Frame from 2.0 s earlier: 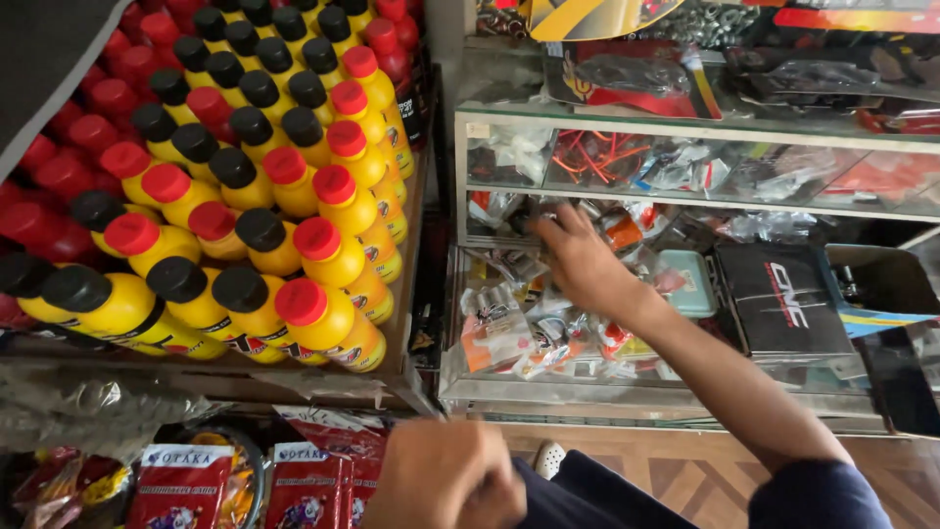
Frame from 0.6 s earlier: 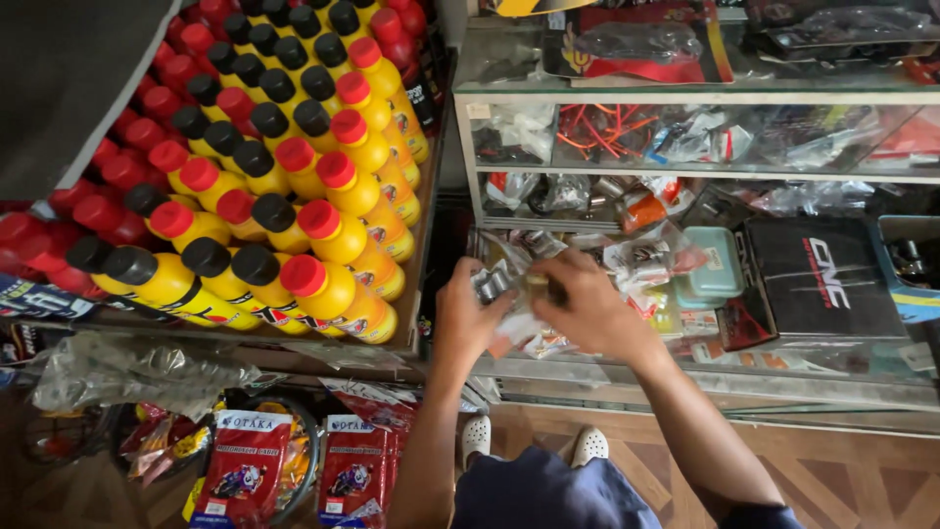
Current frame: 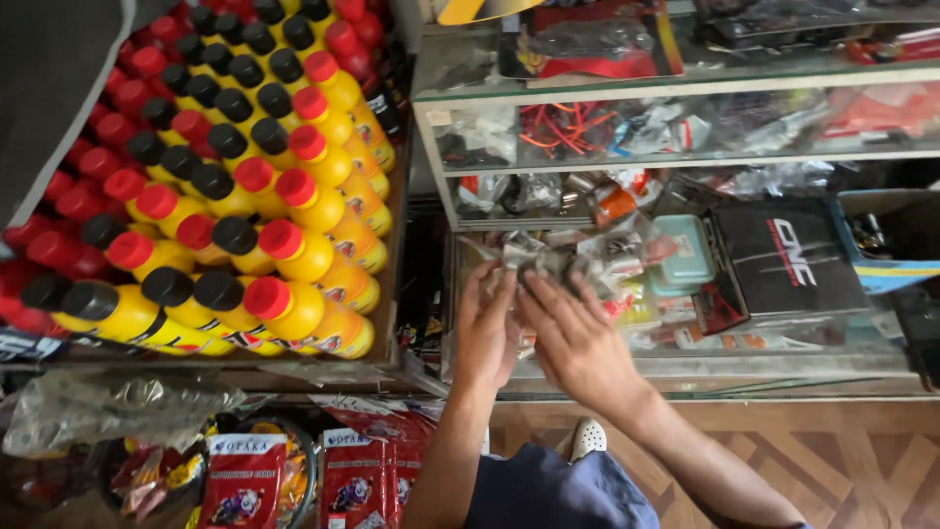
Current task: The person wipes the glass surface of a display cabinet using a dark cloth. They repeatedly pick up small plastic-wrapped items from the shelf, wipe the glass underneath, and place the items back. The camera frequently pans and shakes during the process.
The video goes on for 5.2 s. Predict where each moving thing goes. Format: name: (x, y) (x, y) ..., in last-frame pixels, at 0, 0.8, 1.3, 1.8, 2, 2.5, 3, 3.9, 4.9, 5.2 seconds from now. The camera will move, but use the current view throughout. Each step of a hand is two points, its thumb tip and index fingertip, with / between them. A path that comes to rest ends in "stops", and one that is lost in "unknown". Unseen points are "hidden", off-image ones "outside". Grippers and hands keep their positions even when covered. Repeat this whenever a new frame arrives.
dark grey cloth: (555, 273) (637, 291) (822, 331) outside (878, 384) (674, 303) (707, 321) (690, 298) (553, 285) (514, 307)
white-orange plastic packet of metal parts: (517, 282) (628, 280) (632, 305) (630, 311) (657, 330) (638, 319) (654, 328) (667, 320) (516, 316) (525, 307)
left hand: (508, 275)/(502, 262) (596, 283)/(597, 270) (584, 291)/(593, 267) (589, 300)/(592, 265) (624, 327)/(627, 283) (638, 332)/(639, 297) (654, 346)/(644, 317) (666, 326)/(657, 296) (513, 337)/(538, 308) (485, 312)/(511, 269)
right hand: (539, 328)/(515, 291) (643, 352)/(632, 313) (909, 331)/outside outside (883, 384)/(923, 367) (645, 376)/(682, 308) (685, 372)/(719, 295) (707, 351)/(694, 282) (531, 367)/(538, 281) (514, 434)/(496, 340)

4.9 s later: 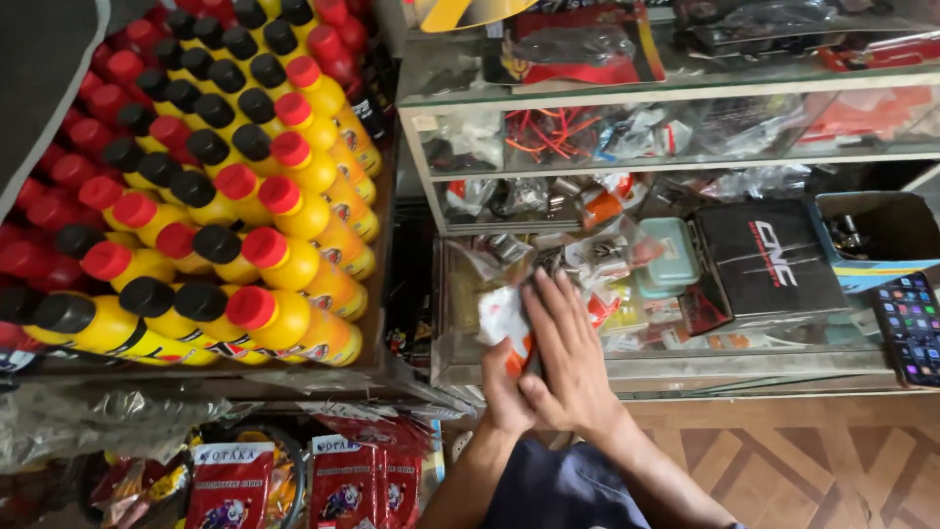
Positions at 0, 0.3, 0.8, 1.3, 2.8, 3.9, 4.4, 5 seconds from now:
dark grey cloth: (540, 294) (503, 317) (519, 326) (465, 331) hidden (562, 320) (574, 274) hidden
white-orange plastic packet of metal parts: (507, 323) (514, 316) (492, 358) (469, 339) (517, 297) (505, 316) (518, 257) (475, 193)
left hand: (504, 345)/(528, 315) (475, 322)/(499, 277) (489, 366)/(507, 339) (472, 355)/(477, 335) (511, 321)/(536, 300) (506, 311)/(533, 308) (488, 339)/(491, 298) outside/(454, 499)
right hand: (521, 376)/(526, 290) (506, 444)/(486, 350) (521, 380)/(500, 345) (494, 411)/(460, 349) (476, 429)/(457, 329) (541, 359)/(530, 304) (544, 240)/(544, 250) (477, 167)/(475, 154)

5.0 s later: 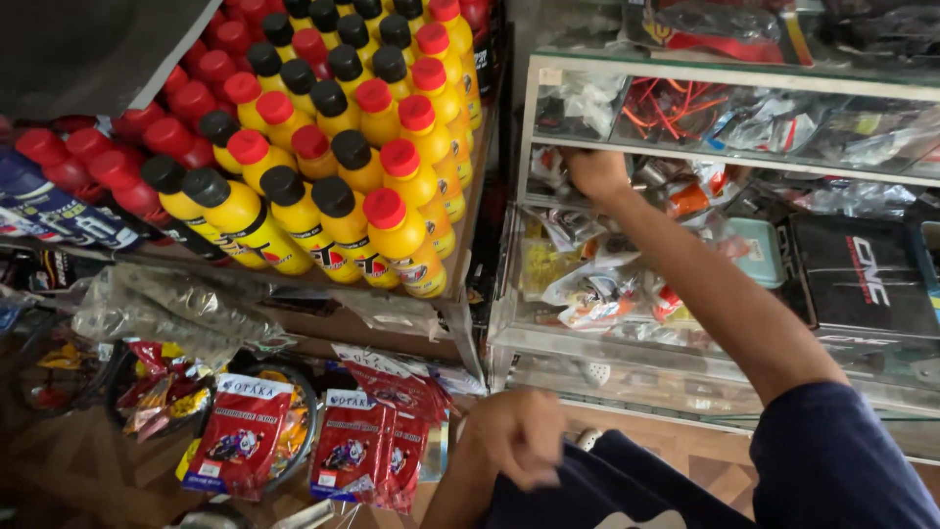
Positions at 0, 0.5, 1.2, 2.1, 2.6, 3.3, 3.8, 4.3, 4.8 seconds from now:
dark grey cloth: hidden hidden hidden (628, 305) (629, 266) (699, 244) (709, 243) (637, 282) (678, 284)
white-orange plastic packet with teal wire: (590, 297) (590, 297) (590, 297) (613, 302) (621, 274) (660, 273) (628, 276) (633, 266) (633, 281)
left hand: (532, 487)/(505, 452) (603, 397)/(547, 368) (578, 343)/(532, 320) (583, 306)/(580, 311) (586, 283)/(586, 277) (664, 301)/(654, 265) (602, 290)/(608, 282) (582, 271)/(604, 265) (631, 305)/(615, 264)
right hand: (564, 142)/(563, 129) (671, 226)/(681, 215) (586, 337)/(583, 272) (631, 342)/(612, 306) (608, 354)/(622, 286) (661, 343)/(676, 257) (662, 346)/(688, 258) (614, 363)/(621, 304) (648, 386)/(662, 294)

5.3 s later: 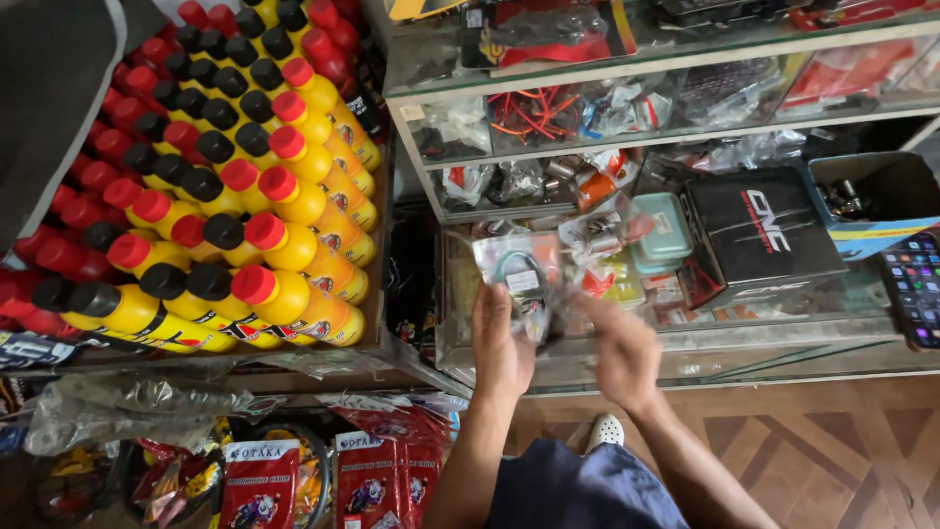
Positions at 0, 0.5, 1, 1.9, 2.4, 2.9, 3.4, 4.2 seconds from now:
dark grey cloth: (566, 316) (581, 292) (554, 332) (532, 251) (519, 216) (516, 237) (534, 283) (556, 260)
white-orange plastic packet with teal wire: (519, 279) (534, 271) (498, 250) (527, 263) (521, 253) (541, 237) (527, 233) (540, 260)
left hand: (500, 292)/(499, 269) (509, 280)/(528, 260) (477, 256)/(486, 237) (500, 268)/(521, 237) (497, 251)/(514, 216) (509, 244)/(527, 235) (513, 234)/(523, 233) (535, 274)/(549, 277)
right hand: (599, 323)/(567, 299) (594, 326)/(589, 270) (541, 360)/(548, 324) (518, 318)/(533, 266) (506, 291)/(517, 222) (511, 293)/(512, 238) (533, 305)/(539, 305) (545, 314)/(546, 268)

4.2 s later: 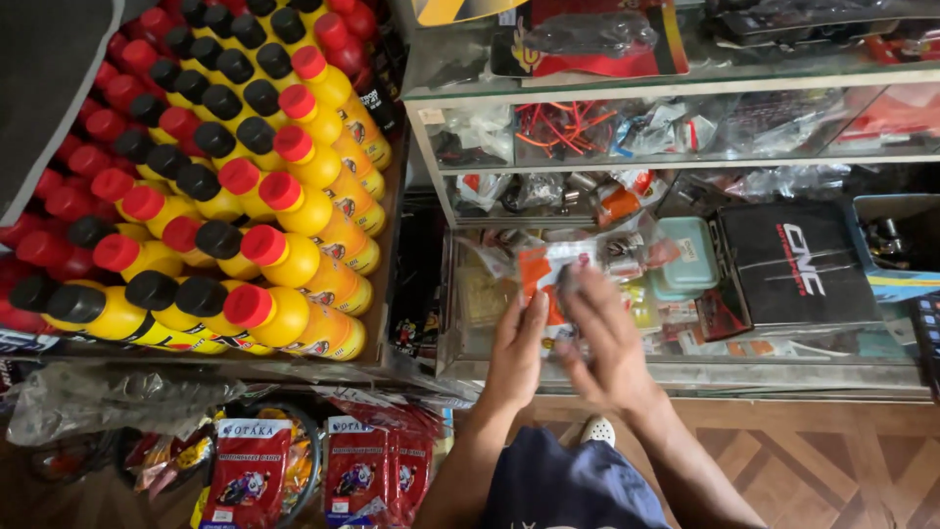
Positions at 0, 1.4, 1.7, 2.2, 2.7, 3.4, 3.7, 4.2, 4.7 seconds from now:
dark grey cloth: (573, 282) (522, 311) (545, 308) (547, 256) (496, 215) (499, 208) (492, 207) (502, 223) (505, 248)
white-orange plastic packet with teal wire: (555, 279) (511, 278) (502, 283) (505, 205) (478, 192) (473, 184) (474, 185) (481, 182) (481, 182)
white-orange plastic packet with small metal part: (502, 247) (502, 247) (502, 247) (502, 247) (502, 247) (502, 247) (502, 247) (469, 234) (469, 229)
left hand: (549, 295)/(563, 298) (476, 288)/(501, 276) (473, 270)/(507, 243) (486, 302)/(479, 252) (471, 315)/(470, 264) (490, 259)/(472, 239) (504, 258)/(475, 230) (483, 248)/(451, 207) (473, 235)/(429, 201)
right hand: (556, 338)/(561, 290) (522, 356)/(513, 341) (517, 343)/(523, 287) (531, 198)/(537, 196) (510, 167)/(522, 158) (486, 166)/(497, 155) (478, 155)/(485, 149) (481, 184)/(484, 177) (504, 275)/(508, 233)

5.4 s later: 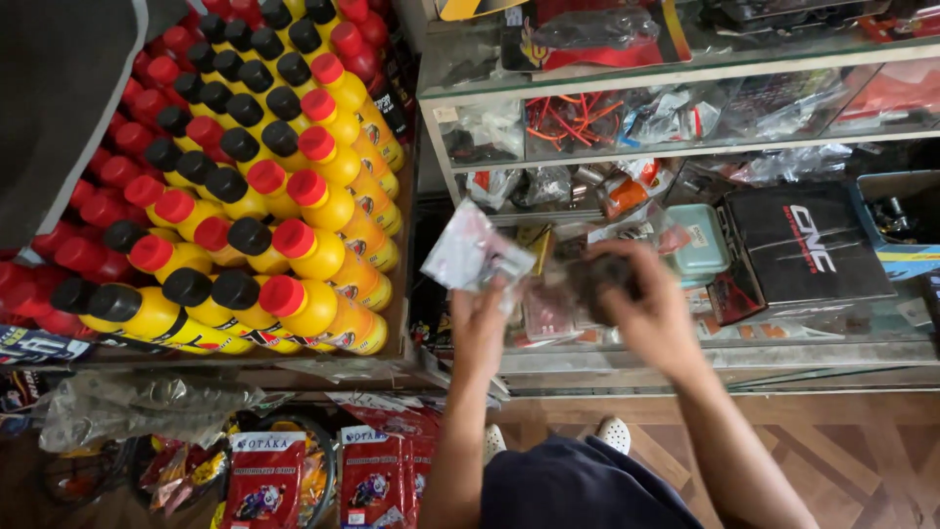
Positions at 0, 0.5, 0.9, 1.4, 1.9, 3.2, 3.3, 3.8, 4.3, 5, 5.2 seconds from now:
dark grey cloth: (599, 282) (559, 294) (575, 303) (592, 289) (553, 289) (621, 292) (625, 295) (579, 293) (558, 315) (563, 313) (571, 347)
white-orange plastic packet with small metal part: (477, 257) (528, 289) (539, 285) (557, 310) (535, 259) (569, 267) (575, 274) (534, 280) (526, 267) (484, 293) (517, 306)
left hand: (503, 279)/(477, 247) (530, 317)/(548, 305) (544, 303)/(554, 303) (561, 308)/(581, 299) (494, 287)/(533, 273) (558, 271)/(562, 264) (574, 279)/(558, 256) (517, 296)/(563, 280) (495, 301)/(534, 285) (467, 281)/(487, 256) (545, 283)/(492, 253)
right hand: (604, 297)/(591, 256) (578, 338)/(562, 277) (576, 381)/(570, 315) (569, 372)/(578, 289) (542, 408)/(533, 310) (606, 285)/(608, 271) (606, 297)/(612, 280) (563, 384)/(561, 305) (544, 411)/(538, 341) (591, 354)/(575, 326) (548, 371)/(547, 314)

